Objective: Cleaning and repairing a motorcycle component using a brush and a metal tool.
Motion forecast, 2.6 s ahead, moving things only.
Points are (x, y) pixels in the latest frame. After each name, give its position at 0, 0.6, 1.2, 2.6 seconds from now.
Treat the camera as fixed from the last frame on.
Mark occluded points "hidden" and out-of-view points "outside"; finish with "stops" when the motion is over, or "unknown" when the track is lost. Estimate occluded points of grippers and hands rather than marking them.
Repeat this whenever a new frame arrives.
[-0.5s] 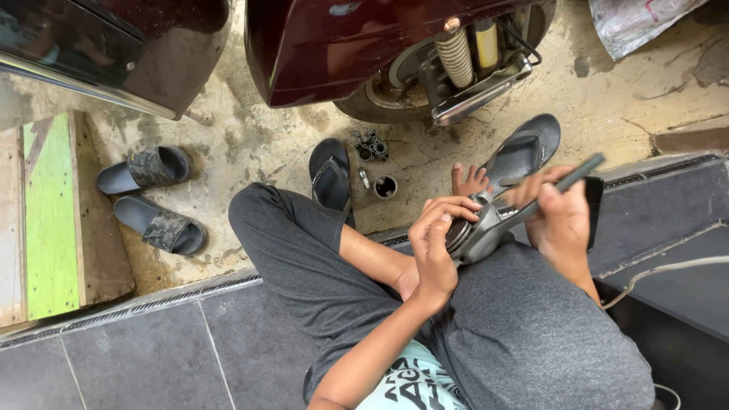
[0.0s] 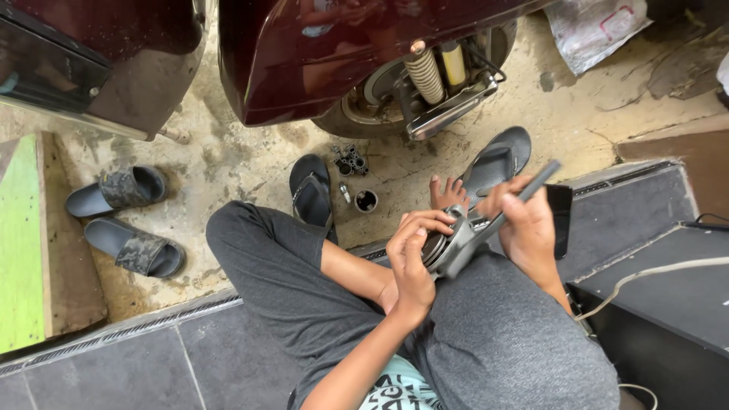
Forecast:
long dark metal file: (502, 218) (504, 209) (521, 196) (505, 214)

